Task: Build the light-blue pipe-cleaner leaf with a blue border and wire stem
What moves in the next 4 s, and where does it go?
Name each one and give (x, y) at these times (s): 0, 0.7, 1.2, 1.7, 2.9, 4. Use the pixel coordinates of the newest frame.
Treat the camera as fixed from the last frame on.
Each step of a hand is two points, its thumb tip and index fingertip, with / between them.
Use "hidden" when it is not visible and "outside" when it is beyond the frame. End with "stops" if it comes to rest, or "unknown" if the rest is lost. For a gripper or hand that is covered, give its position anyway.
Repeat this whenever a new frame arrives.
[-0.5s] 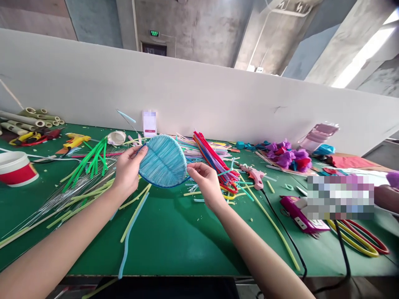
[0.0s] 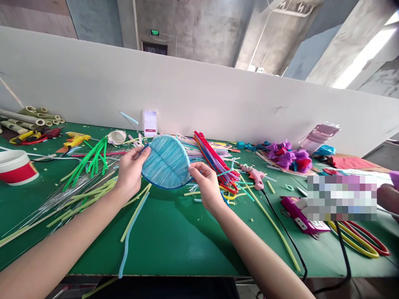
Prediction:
light-blue pipe-cleaner leaf with wire stem: (166, 162) (168, 162) (166, 161) (170, 171) (155, 168) (157, 169)
pink hot glue gun: (254, 174) (254, 174) (254, 174) (252, 172) (208, 157) (210, 155)
left hand: (152, 148)/(148, 149) (154, 149)/(149, 150) (152, 149)/(148, 151) (161, 158)/(156, 157) (147, 154)/(143, 155) (150, 155)/(145, 156)
right hand: (189, 166)/(190, 169) (193, 164)/(190, 168) (222, 154)/(219, 154) (248, 174)/(257, 172) (209, 167)/(215, 159) (211, 164)/(216, 158)

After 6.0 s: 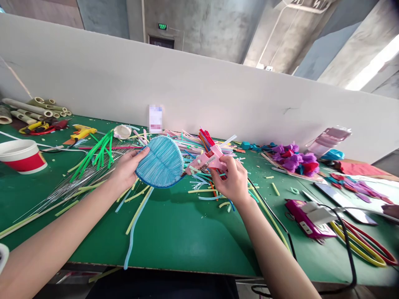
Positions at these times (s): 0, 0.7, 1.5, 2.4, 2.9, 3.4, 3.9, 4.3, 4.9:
light-blue pipe-cleaner leaf with wire stem: (160, 162) (161, 163) (161, 164) (164, 163) (172, 170) stops
pink hot glue gun: (210, 159) (211, 158) (217, 154) (266, 176) stops
dark blue pipe cleaner: (184, 175) (186, 175) (188, 175) (200, 175) (190, 151) (193, 147) (192, 149) (193, 149) (189, 150)
right hand: (211, 168)/(217, 163) (215, 167)/(219, 160) (216, 164)/(225, 158) (235, 153)/(239, 151) (216, 146)/(212, 145) (220, 147)/(210, 146) (220, 148)/(209, 147) (224, 149)/(210, 147) (223, 154)/(200, 147)

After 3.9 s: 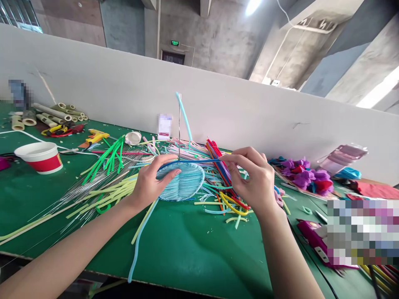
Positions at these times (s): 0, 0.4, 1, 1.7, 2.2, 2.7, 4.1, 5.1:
dark blue pipe cleaner: (203, 161) (203, 161) (200, 162) (188, 162) (187, 162) (187, 163) (187, 165) (192, 163)
left hand: (178, 171)/(174, 158) (179, 164)/(178, 161) (180, 163)/(178, 161) (179, 162)/(176, 160) (180, 162)/(176, 161) (179, 164)/(176, 162) stops
right hand: (232, 162)/(220, 160) (234, 164)/(221, 160) (234, 169)/(212, 160) (209, 167)/(184, 164) (205, 165)/(183, 165) (206, 164)/(183, 165) (208, 170)/(185, 165) (207, 163)/(195, 162)

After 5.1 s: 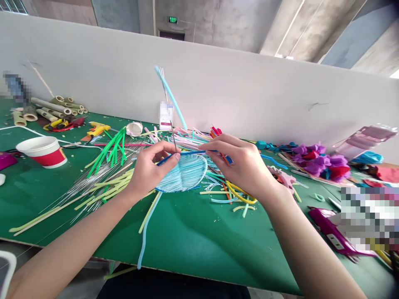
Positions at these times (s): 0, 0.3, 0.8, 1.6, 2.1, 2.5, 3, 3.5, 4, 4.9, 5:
left hand: (181, 156)/(179, 156) (179, 155)/(177, 152) (179, 154)/(178, 152) (180, 155)/(178, 156) (188, 162)/(185, 153) (186, 161)/(184, 153) (185, 160)/(181, 155) (182, 157)/(178, 153) (180, 156)/(177, 149) stops
right hand: (213, 152)/(199, 151) (212, 155)/(199, 155) (212, 159)/(201, 159) (212, 160)/(200, 160) stops

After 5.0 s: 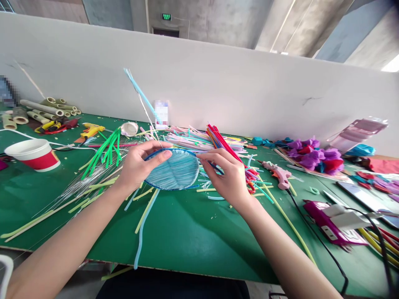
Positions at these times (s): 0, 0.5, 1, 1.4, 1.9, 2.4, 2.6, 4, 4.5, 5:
left hand: (172, 153)/(170, 148) (170, 151)/(169, 147) (166, 150)/(166, 147) (166, 150)/(166, 148) (167, 149)/(166, 148) (166, 149)/(167, 148) (166, 148)/(167, 148) (160, 144)/(161, 147) unknown
right hand: (205, 160)/(196, 158) (206, 160)/(198, 156) (204, 164)/(198, 162) (207, 161)/(201, 158) (205, 168)/(197, 165) (204, 163)/(197, 161) (203, 163)/(196, 160) (201, 172)/(193, 165) (198, 172)/(192, 165) (197, 173)/(192, 166)

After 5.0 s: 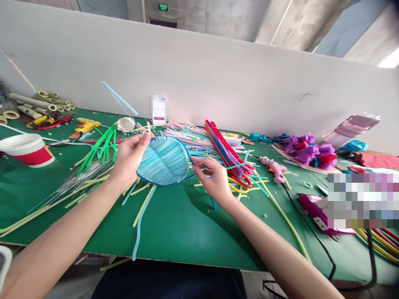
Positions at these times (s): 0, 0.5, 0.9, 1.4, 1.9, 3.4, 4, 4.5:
right hand: (195, 167)/(189, 161) (194, 167)/(189, 161) (194, 167)/(190, 160) (192, 167)/(188, 162) (189, 164)/(189, 163) (194, 162)/(194, 152) (194, 163)/(192, 156) (195, 163)/(191, 155)

